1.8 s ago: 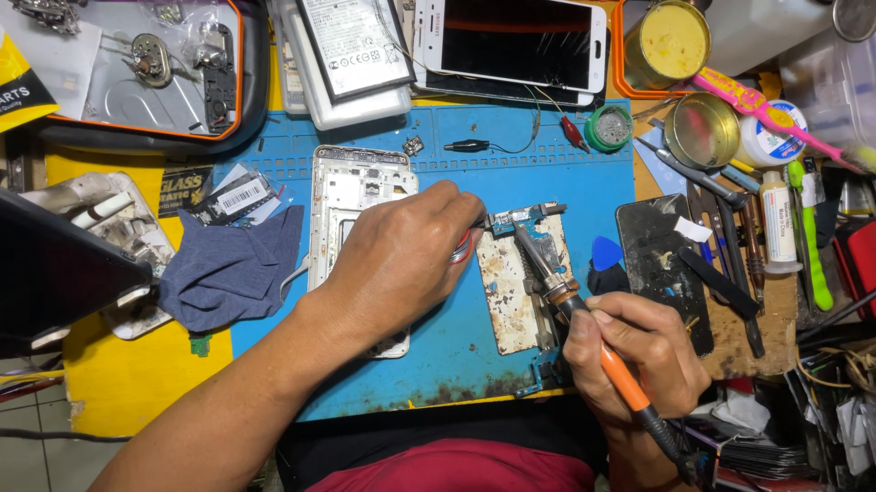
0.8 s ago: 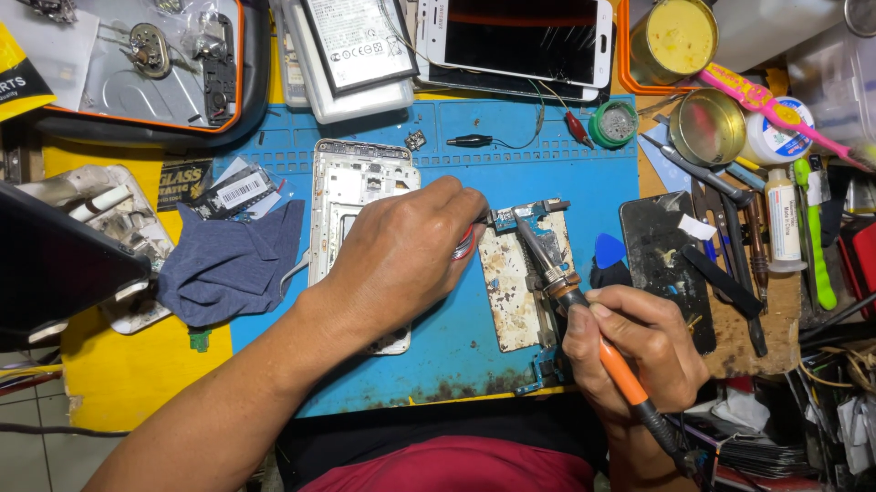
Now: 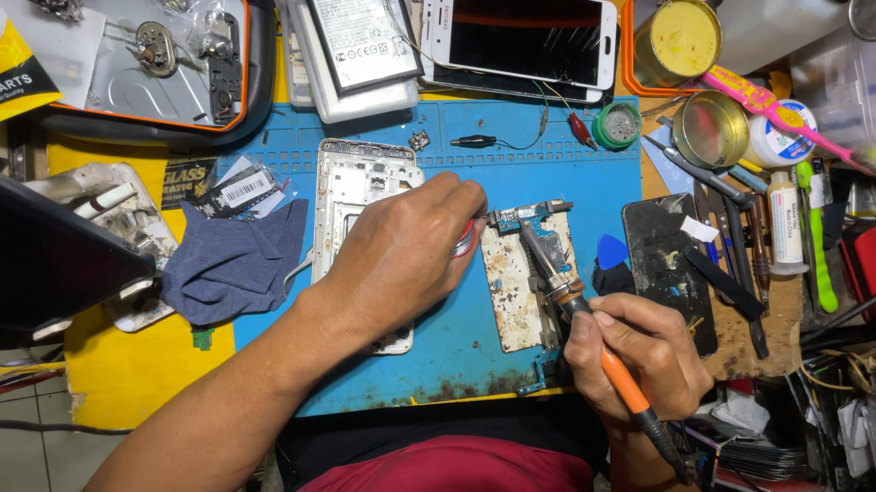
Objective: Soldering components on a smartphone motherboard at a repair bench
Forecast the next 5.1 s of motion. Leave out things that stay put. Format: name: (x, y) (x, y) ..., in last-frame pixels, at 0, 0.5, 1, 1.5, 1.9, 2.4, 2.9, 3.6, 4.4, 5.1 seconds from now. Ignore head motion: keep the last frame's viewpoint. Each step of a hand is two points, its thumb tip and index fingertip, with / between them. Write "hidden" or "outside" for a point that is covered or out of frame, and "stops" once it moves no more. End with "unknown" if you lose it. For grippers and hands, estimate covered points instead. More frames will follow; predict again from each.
orange-handled soldering iron: (608, 357) (604, 351) (601, 361) (596, 358) (594, 360) (579, 365) stops
right hand: (580, 317)/(598, 328) (571, 315)/(594, 320) (568, 322)/(589, 329) (562, 317)/(583, 325) (560, 316)/(582, 330) (549, 318)/(569, 333) (550, 326)/(571, 340) stops

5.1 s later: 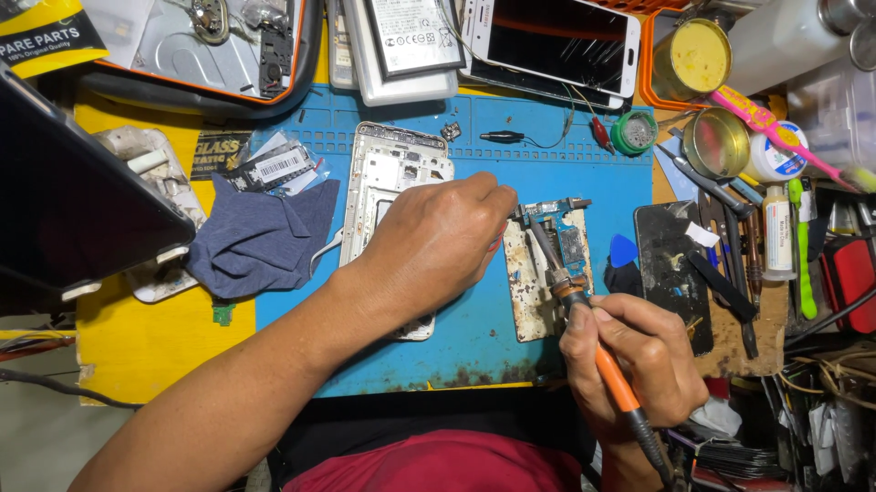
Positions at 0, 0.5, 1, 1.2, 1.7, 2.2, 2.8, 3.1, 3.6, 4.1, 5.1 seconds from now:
left hand: (494, 222)/(489, 221) (495, 223)/(490, 221) (495, 224)/(490, 222) (495, 224)/(490, 223) (494, 225)/(489, 223) (495, 224)/(490, 223) (493, 224)/(490, 223) (493, 225)/(489, 223) (493, 225)/(490, 224) (493, 223)/(489, 222) (511, 224)/(506, 213)

